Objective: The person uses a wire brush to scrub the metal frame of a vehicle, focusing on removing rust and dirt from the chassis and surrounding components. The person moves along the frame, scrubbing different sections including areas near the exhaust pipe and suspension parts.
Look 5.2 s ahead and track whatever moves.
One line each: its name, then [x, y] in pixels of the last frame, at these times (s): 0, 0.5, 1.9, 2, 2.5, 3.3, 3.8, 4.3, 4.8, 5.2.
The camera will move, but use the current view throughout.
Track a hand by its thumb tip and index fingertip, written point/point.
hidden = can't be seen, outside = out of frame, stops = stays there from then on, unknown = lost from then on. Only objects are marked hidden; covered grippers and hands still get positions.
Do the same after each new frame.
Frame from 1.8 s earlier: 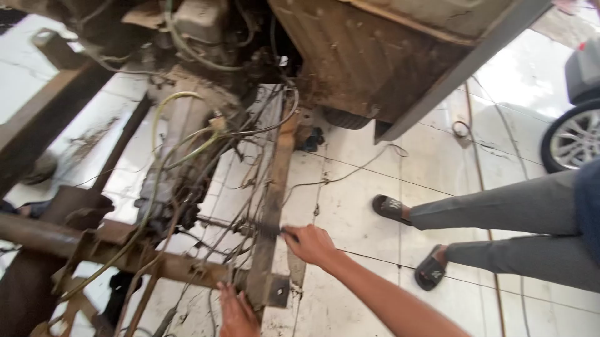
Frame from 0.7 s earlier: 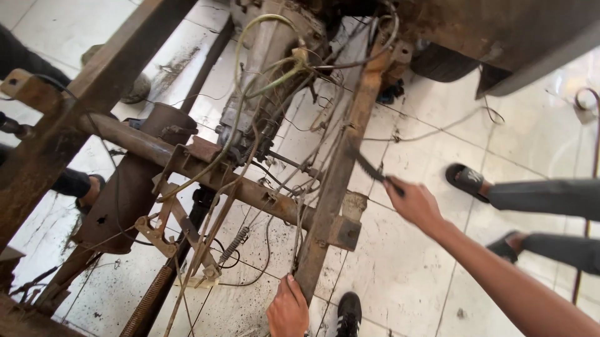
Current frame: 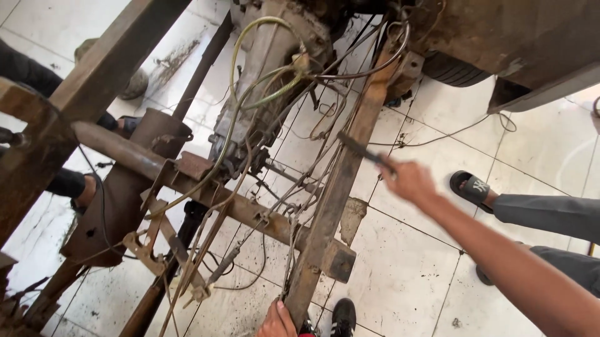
black wire brush: [362, 152] [320, 211] [261, 295] [262, 293] [266, 281] [273, 263] [262, 283] [267, 288] [287, 252] [303, 177]
left hand: [279, 300]/[275, 299] [279, 279]/[276, 279] outside outside outside outside outside outside outside outside
right hand: [383, 168]/[386, 155] [346, 216]/[334, 203] [278, 298]/[279, 290] [268, 298]/[274, 292] [283, 258]/[285, 251] [279, 254]/[289, 246] [278, 285]/[273, 277] [283, 287]/[281, 282] [300, 246]/[314, 247] [322, 176]/[324, 170]

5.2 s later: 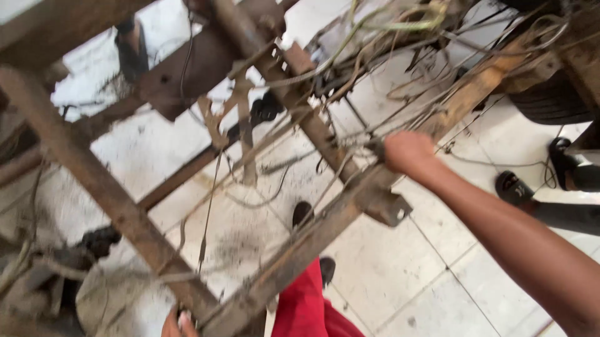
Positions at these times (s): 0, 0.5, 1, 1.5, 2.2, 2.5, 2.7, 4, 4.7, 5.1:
black wire brush: [377, 148] [356, 170] [360, 164] [353, 166] [388, 143] [395, 146] [400, 140] [419, 120] [390, 137] [375, 146]
left hand: [181, 310]/[176, 303] [311, 251]/[305, 242] [362, 200]/[344, 189] [350, 194]/[345, 193] [348, 198]/[343, 194] [348, 202]/[343, 198] [347, 201]/[342, 196] [352, 201]/[347, 191] [354, 203]/[346, 189] [354, 208]/[346, 194]
right hand: [396, 158]/[399, 154] [371, 171]/[373, 167] [369, 168]/[378, 165] [374, 161]/[369, 159] [410, 133]/[407, 132] [405, 137]/[401, 136] [415, 135]/[410, 130] [420, 111]/[421, 111] [408, 125]/[409, 126] [383, 165]/[390, 169]

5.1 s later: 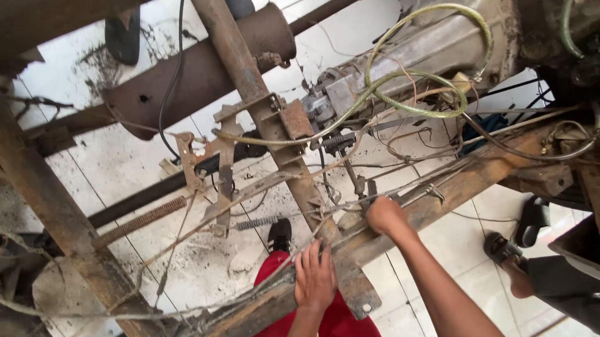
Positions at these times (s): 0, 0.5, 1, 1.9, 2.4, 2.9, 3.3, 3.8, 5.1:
black wire brush: [372, 192] [368, 202] [369, 211] [372, 207] [381, 199] [378, 195] [381, 196] [356, 198] [376, 195]
long grey cable: [322, 223] [322, 223] [322, 223] [318, 170] [318, 169] [314, 170] [309, 166] [311, 164] [302, 170]
left hand: [331, 262]/[326, 243] [331, 264]/[328, 245] [331, 257]/[323, 248] [314, 185]/[315, 173] [324, 179]/[300, 176] [321, 172]/[289, 175] [315, 170]/[289, 178] [316, 166]/[291, 173] [309, 173]/[285, 180]
right hand: [375, 216]/[380, 221] [367, 212]/[370, 215] [366, 222]/[370, 228] [400, 213]/[397, 207] [405, 206]/[403, 202] [401, 191]/[404, 188] [403, 207]/[403, 205] [379, 211]/[381, 207] [360, 209]/[364, 211]

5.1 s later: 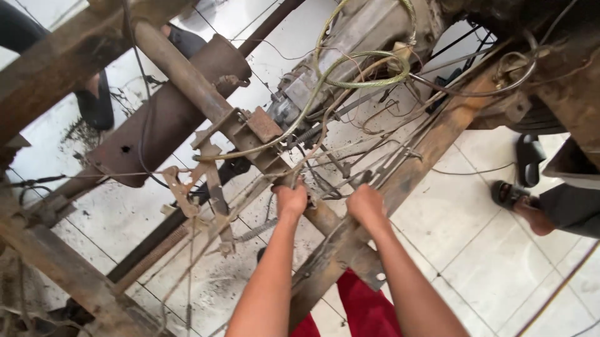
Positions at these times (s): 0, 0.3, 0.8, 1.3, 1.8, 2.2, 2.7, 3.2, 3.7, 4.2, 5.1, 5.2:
black wire brush: [365, 181] [359, 196] [352, 201] [359, 171] [354, 194] [356, 193] [355, 175] [358, 192] [346, 193] [355, 194] [358, 173] [355, 176]
left hand: [301, 177]/[283, 189] [301, 183]/[281, 190] [301, 178]/[287, 186] [304, 179]/[290, 184] [301, 172]/[275, 183] [299, 172]/[275, 182] [297, 177]/[296, 189] [296, 172]/[300, 191] [297, 179]/[286, 184] [300, 179]/[293, 188] [301, 175]/[290, 189] [301, 173]/[279, 186]
right hand: [353, 197]/[358, 198] [352, 208]/[355, 211] [347, 215]/[351, 214] [352, 192]/[355, 198] [354, 203]/[355, 208] [354, 206]/[359, 215] [356, 186]/[358, 193] [378, 202]/[370, 200] [356, 208]/[362, 207] [362, 207]/[368, 211] [345, 200]/[349, 206] [346, 199]/[352, 202]

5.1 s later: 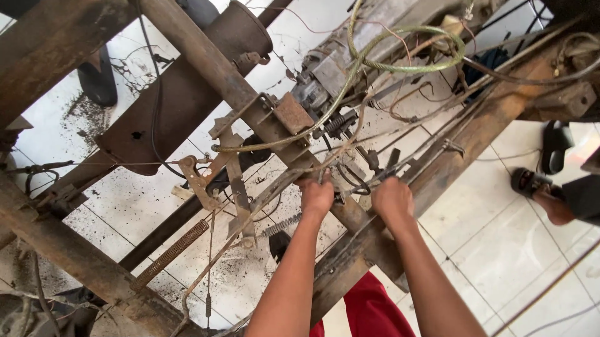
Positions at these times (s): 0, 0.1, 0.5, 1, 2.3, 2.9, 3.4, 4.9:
black wire brush: [391, 166] [387, 169] [376, 199] [382, 191] [388, 166] [408, 238] [517, 131] [542, 135]
long grey cable: [322, 171] [321, 171] [313, 174] [317, 169] [316, 165] [308, 186] [298, 206] [298, 206]
left hand: [328, 171]/[315, 185] [327, 169]/[303, 183] [318, 175]/[308, 176] [322, 168]/[303, 179] [321, 166]/[307, 177] [335, 212]/[315, 194] [314, 238]/[314, 241] [315, 244]/[314, 245]
right hand: [378, 196]/[382, 202] [379, 196]/[385, 198] [374, 211]/[376, 211] [374, 211]/[381, 205] [379, 184]/[383, 187] [428, 266]/[432, 241] [508, 175]/[509, 169] [557, 150]/[555, 147]

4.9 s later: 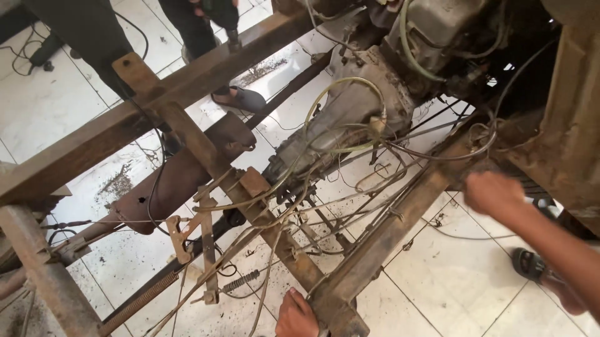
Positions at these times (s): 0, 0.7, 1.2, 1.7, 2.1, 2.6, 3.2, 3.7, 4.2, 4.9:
black wire brush: [461, 180] [310, 307] outside [317, 277] [305, 269] [296, 282] hidden hidden [263, 329] [357, 256]
left hand: [292, 289]/[294, 292] outside outside outside outside outside outside outside outside outside
right hand: [473, 190]/[475, 189] outside outside [344, 286]/[343, 288] [328, 277]/[334, 278] [308, 293]/[324, 292] [280, 295]/[279, 279] [276, 318]/[280, 308] outside/[276, 318] [348, 304]/[360, 311]

